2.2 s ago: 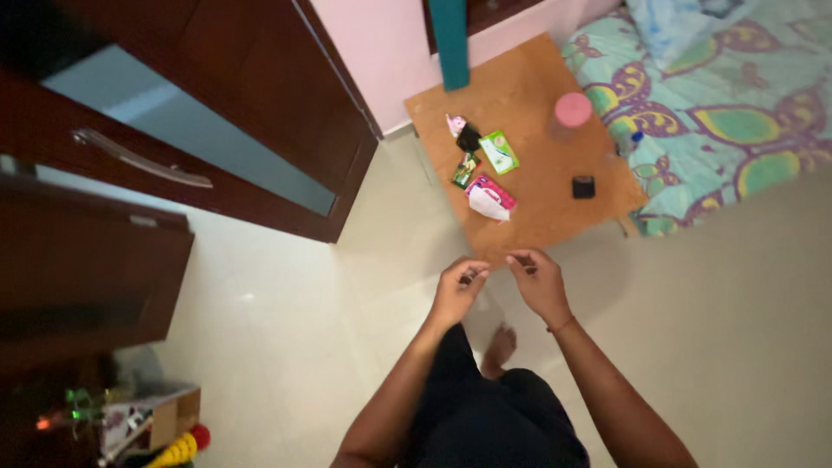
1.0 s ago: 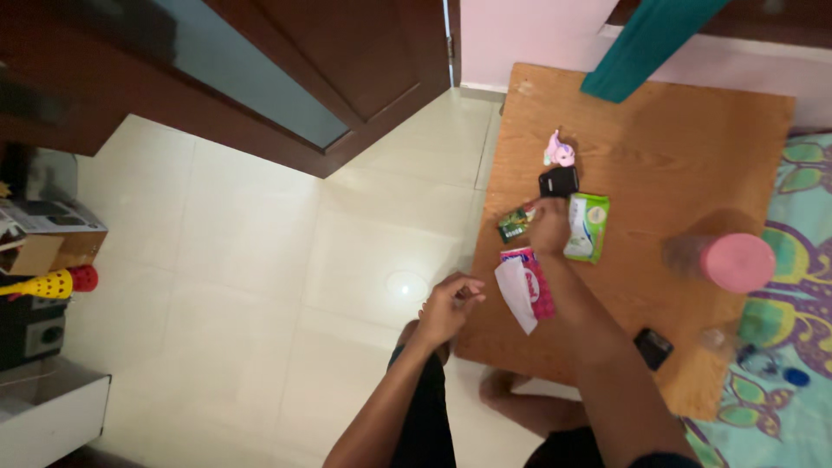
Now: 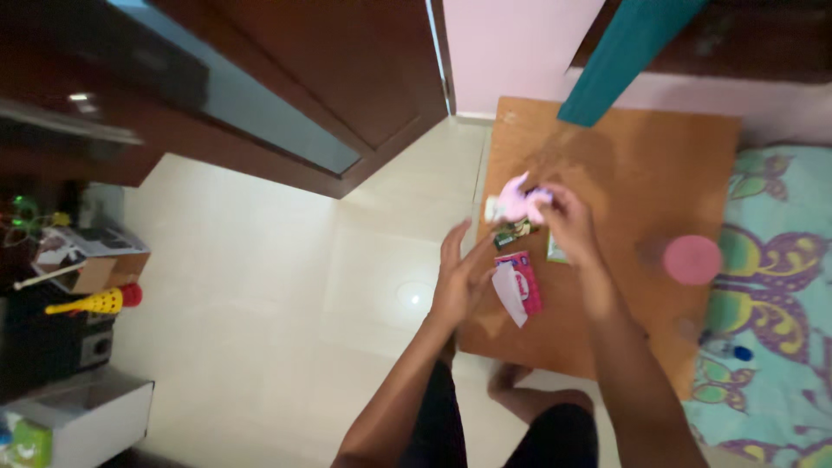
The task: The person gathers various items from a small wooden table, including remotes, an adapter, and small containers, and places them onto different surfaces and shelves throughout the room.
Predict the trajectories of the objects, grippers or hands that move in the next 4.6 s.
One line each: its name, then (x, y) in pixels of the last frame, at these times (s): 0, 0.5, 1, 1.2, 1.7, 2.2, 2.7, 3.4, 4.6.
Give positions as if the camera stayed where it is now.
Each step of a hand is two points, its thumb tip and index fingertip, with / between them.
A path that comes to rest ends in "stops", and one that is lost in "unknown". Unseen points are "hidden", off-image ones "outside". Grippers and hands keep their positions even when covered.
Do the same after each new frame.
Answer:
small pink animal toy: (519, 203) (440, 284) (297, 427) (257, 465) (160, 454) (30, 388) (25, 306) (37, 280) (37, 280)
left hand: (492, 271)/(489, 236) (408, 422)/(395, 379) outside outside outside outside outside outside (38, 466)/outside
right hand: (539, 202)/(540, 186) (413, 414)/(395, 367) outside outside outside outside outside outside (26, 433)/(46, 413)

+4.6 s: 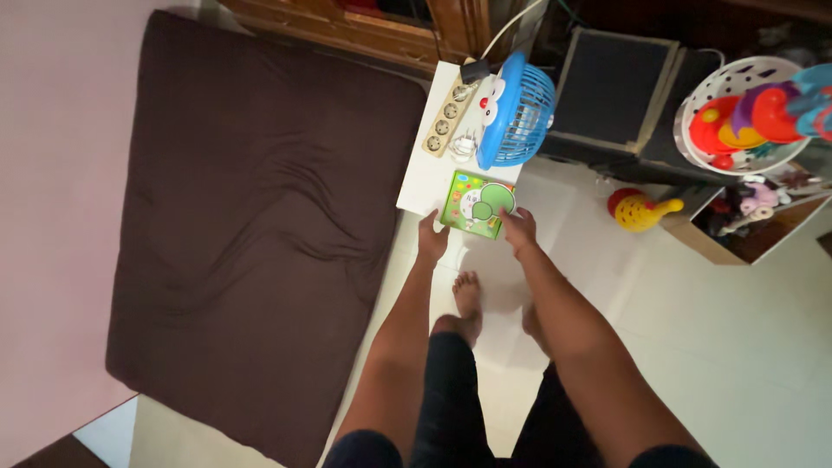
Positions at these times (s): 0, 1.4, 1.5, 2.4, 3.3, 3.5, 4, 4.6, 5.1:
green cartoon craft box: (476, 204) (473, 197) (474, 203) (480, 220) (640, 279) (663, 280) (727, 288) (791, 286) (787, 275)
green round paper cutout: (493, 202) (537, 219) (513, 234) hidden hidden hidden hidden hidden hidden
left hand: (450, 221)/(436, 202) (463, 219)/(466, 194) (462, 216)/(465, 195) (466, 234)/(459, 228) (591, 327)/(601, 264) (617, 336)/(629, 266) (668, 341)/(671, 243) (714, 367)/(770, 296) (710, 365)/(722, 272)
right hand: (498, 205)/(514, 206) (538, 230)/(537, 237) (518, 242)/(519, 249) (503, 227)/(510, 215) (710, 378)/(720, 376) (734, 377)/(744, 372) (771, 397)/(820, 369) (776, 379)/(812, 355) (796, 370)/(811, 347)

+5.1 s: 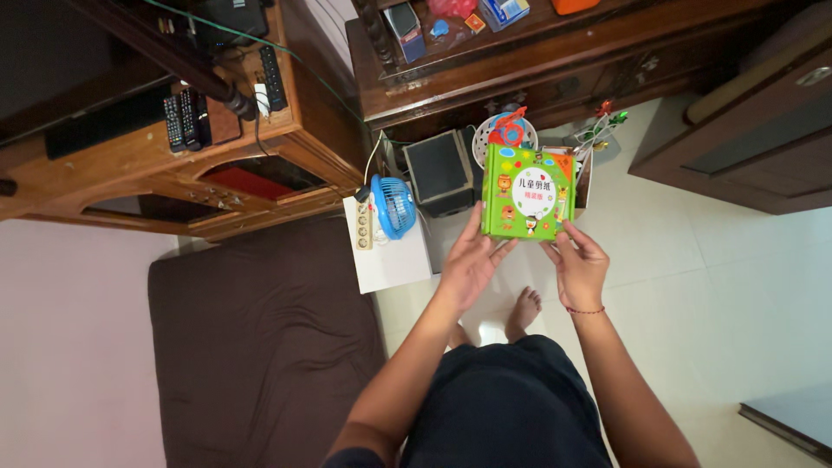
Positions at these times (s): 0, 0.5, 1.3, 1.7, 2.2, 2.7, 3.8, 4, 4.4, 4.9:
green cartoon craft box: (529, 194) (537, 204) (554, 215) (555, 215) (556, 215) (533, 240) (533, 193) stops
left hand: (484, 237)/(482, 200) (474, 232)/(477, 230) (485, 237)/(487, 237) (487, 238)/(483, 239) (487, 238)/(487, 227) (496, 248)/(496, 230) (488, 343)/(484, 328) (503, 343)/(510, 326) (542, 461)/(565, 455) outside
right hand: (561, 237)/(562, 223) (540, 253)/(549, 225) (545, 255)/(547, 225) (545, 257)/(547, 229) (546, 259)/(554, 224) (552, 274)/(546, 257) (560, 281)/(558, 284) (572, 336)/(571, 335) outside outside

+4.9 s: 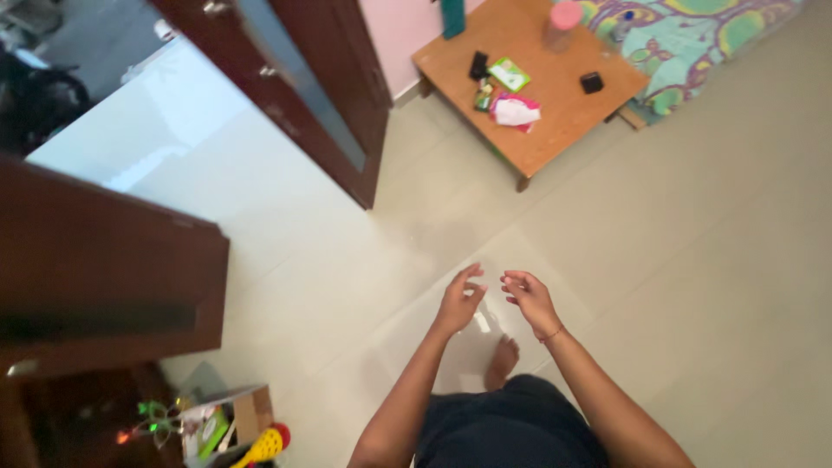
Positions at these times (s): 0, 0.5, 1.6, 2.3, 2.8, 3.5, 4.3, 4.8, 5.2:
black power bank: (591, 82) (591, 82) (609, 74) (562, 53) (515, 61) (501, 343) outside outside outside
left hand: (485, 288)/(477, 264) (555, 161)/(550, 140) (570, 57)/(565, 47) (578, 26)/(563, 29) (551, 29)/(501, 27) (526, 331)/(496, 379) outside outside outside
right hand: (508, 283)/(506, 277) (600, 147)/(595, 148) (603, 54)/(628, 35) (570, 31)/(576, 7) (540, 37)/(520, 34) (518, 316)/(481, 327) outside outside outside

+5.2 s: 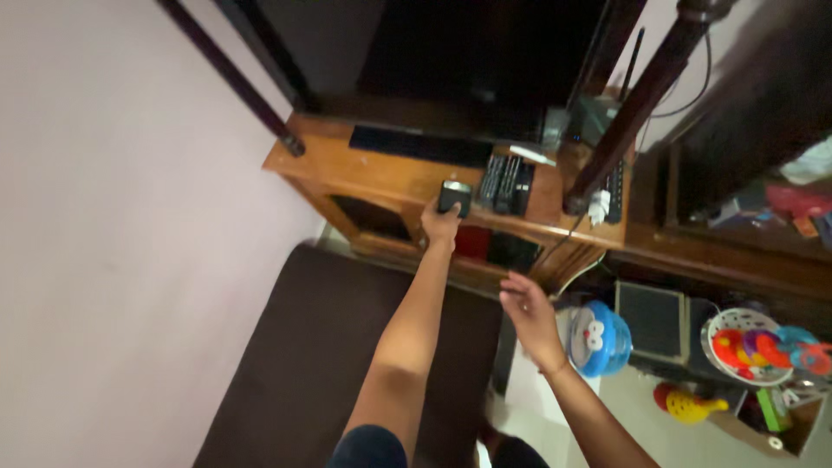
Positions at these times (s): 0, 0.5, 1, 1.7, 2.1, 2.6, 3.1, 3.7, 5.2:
black power bank: (454, 199) (469, 181) (456, 161) hidden hidden hidden hidden hidden hidden
left hand: (458, 202)/(450, 196) (470, 193)/(460, 184) (512, 312)/(511, 297) outside outside unknown
right hand: (504, 298)/(510, 276) (504, 292)/(510, 274) (504, 318)/(513, 297) outside outside unknown

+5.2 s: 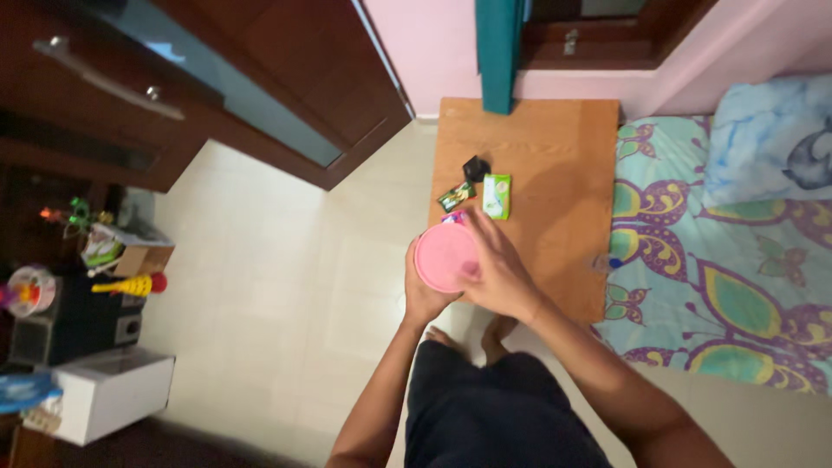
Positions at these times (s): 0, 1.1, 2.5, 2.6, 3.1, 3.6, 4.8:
clear jar with pink lid: (447, 257) (411, 283) (422, 278) (415, 273) (412, 250) (418, 249) (213, 376)
dark green snack packet: (455, 196) (455, 196) (455, 196) (455, 196) (455, 196) (467, 201) (147, 394)
left hand: (470, 287)/(421, 238) (430, 316)/(376, 272) (431, 288)/(380, 265) (427, 280)/(381, 259) (419, 247)/(386, 230) (422, 245)/(387, 227) (202, 399)/(128, 411)
right hand: (461, 275)/(471, 218) (391, 327)/(391, 252) (445, 254)/(433, 250) (453, 248)/(447, 245) (468, 216)/(464, 208) (472, 195)/(470, 187) (162, 421)/(120, 396)

